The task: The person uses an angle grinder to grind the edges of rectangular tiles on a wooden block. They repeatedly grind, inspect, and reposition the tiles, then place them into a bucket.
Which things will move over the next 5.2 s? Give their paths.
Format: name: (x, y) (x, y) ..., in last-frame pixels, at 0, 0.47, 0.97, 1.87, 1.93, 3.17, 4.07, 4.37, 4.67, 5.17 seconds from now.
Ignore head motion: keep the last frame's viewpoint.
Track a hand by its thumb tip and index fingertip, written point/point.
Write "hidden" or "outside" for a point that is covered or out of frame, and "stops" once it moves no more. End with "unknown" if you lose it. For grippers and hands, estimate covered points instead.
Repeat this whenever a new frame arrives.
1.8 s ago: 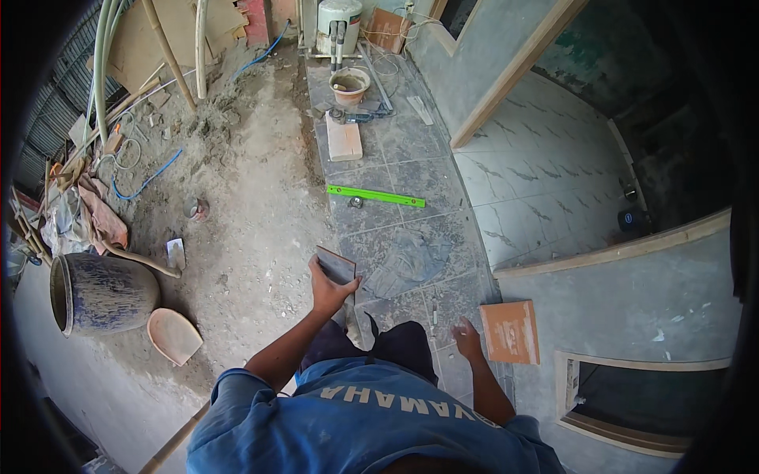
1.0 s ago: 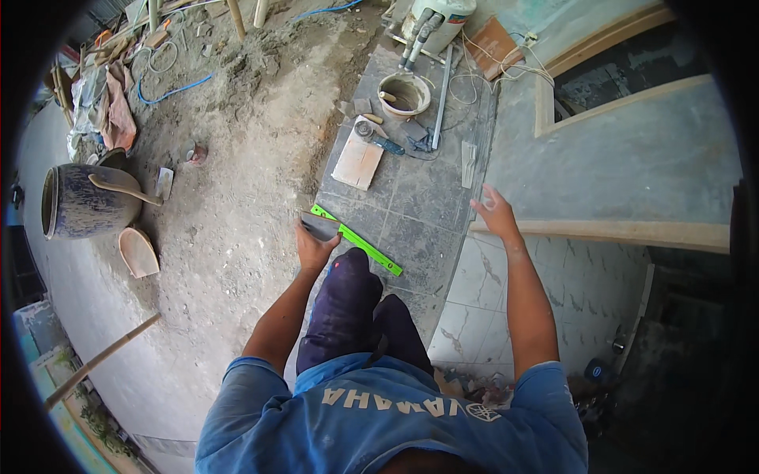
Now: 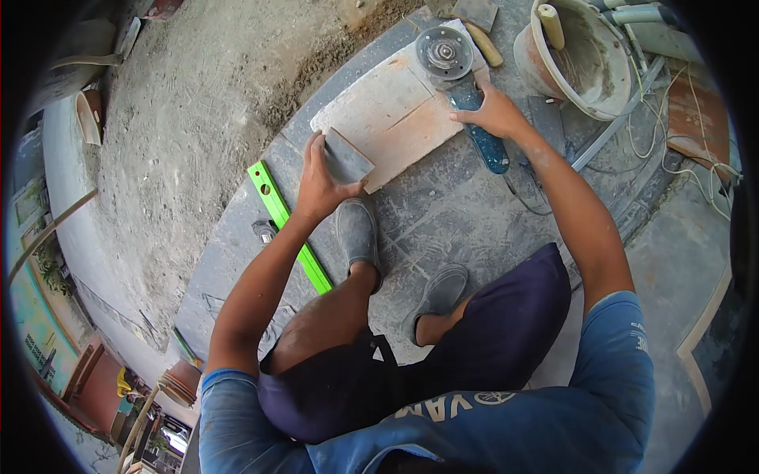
rectangular tile, brown face and grey back: (343, 161) (352, 143) (351, 140) (349, 150) (349, 150) (359, 145) stops
blue angle grinder: (467, 100) (461, 103) (464, 105) (520, 158) (521, 155) (480, 179) (477, 188) (474, 186) stops
left hand: (361, 182)/(323, 131) (364, 170)/(329, 119) (364, 166)/(329, 116) (535, 221)/(528, 169) (534, 222)/(530, 173) (373, 168)/(339, 114) (369, 164)/(336, 119) (372, 165)/(340, 119) stops
right hand: (454, 118)/(482, 84) (443, 106)/(462, 83) (450, 111)/(467, 98) (550, 146)/(530, 102) (547, 148)/(534, 102) (462, 187)/(470, 130) (460, 199)/(468, 144) stops

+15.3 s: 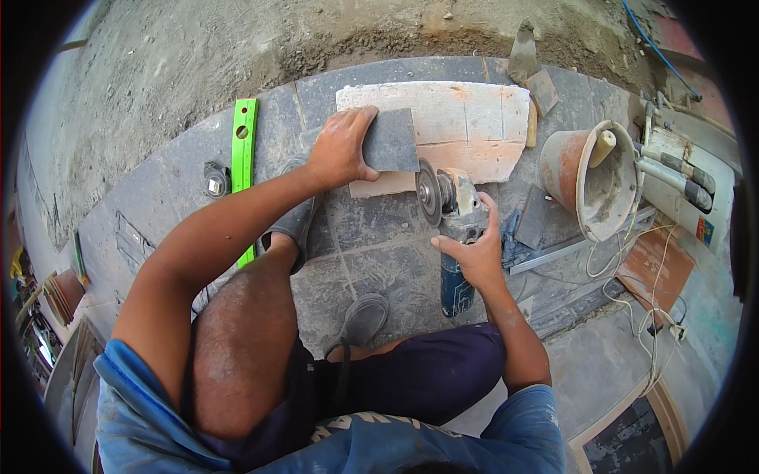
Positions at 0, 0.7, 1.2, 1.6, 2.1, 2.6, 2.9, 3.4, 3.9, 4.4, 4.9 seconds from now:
rectangular tile, brown face and grey back: (377, 141) (379, 140) (380, 145) (342, 147) (306, 150) (282, 130) (274, 130) (267, 119) (258, 114) (267, 113) (272, 124)
blue angle grinder: (460, 232) (490, 231) (510, 233) (492, 204) (486, 178) (487, 177) (488, 177) (481, 179) (495, 181) (503, 182) (498, 166)
left hand: (372, 171)/(373, 109) (377, 173)/(379, 107) (382, 168)/(402, 149) (351, 176)/(358, 155) (319, 175)/(303, 146) (286, 166)/(261, 110) (275, 166)/(249, 108) (265, 151)/(244, 84) (251, 139)/(239, 90) (261, 137)/(247, 92) (284, 148)/(262, 93)
right hand: (437, 239)/(473, 195) (509, 212)/(494, 194) (527, 221)/(494, 194) (489, 188)/(472, 174) (487, 164)/(466, 159) (491, 166)/(470, 164) (493, 166)/(472, 165) (487, 172)/(471, 175) (494, 174)/(485, 173) (486, 182)/(520, 170) (480, 171)/(513, 164)

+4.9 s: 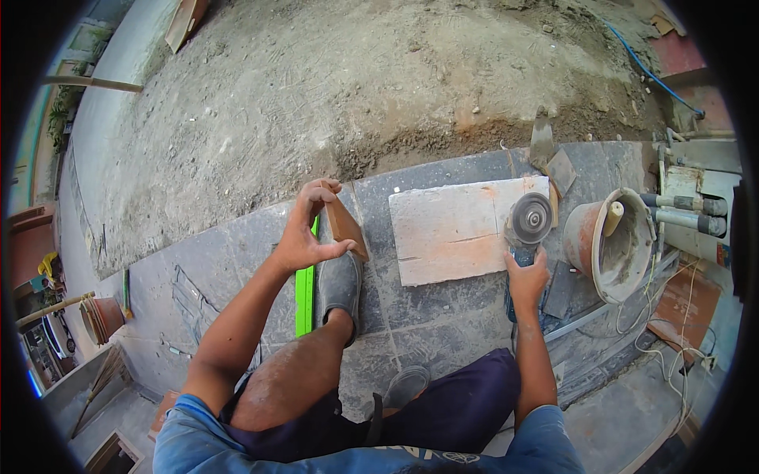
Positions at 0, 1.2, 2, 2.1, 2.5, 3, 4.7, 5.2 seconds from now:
blue angle grinder: (524, 251) (516, 279) stops

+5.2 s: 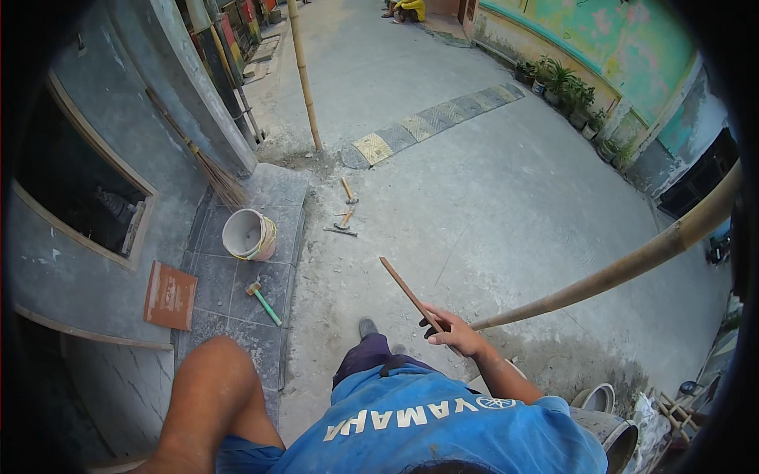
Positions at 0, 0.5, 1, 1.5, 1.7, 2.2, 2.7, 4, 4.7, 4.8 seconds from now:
rectangular tile, brown face and grey back: (413, 297) (409, 232) (377, 220) (359, 213) (323, 254) (275, 286) (260, 292) (274, 267) stops
right hand: (428, 342)/(422, 306) (426, 270)/(419, 246) (480, 274)/(479, 271) (380, 218)/(370, 207) (343, 252)/(332, 246) (298, 281)/(284, 275) (282, 292)/(270, 281) (292, 275)/(283, 258) (306, 271)/(304, 262) (306, 276)/(310, 266)

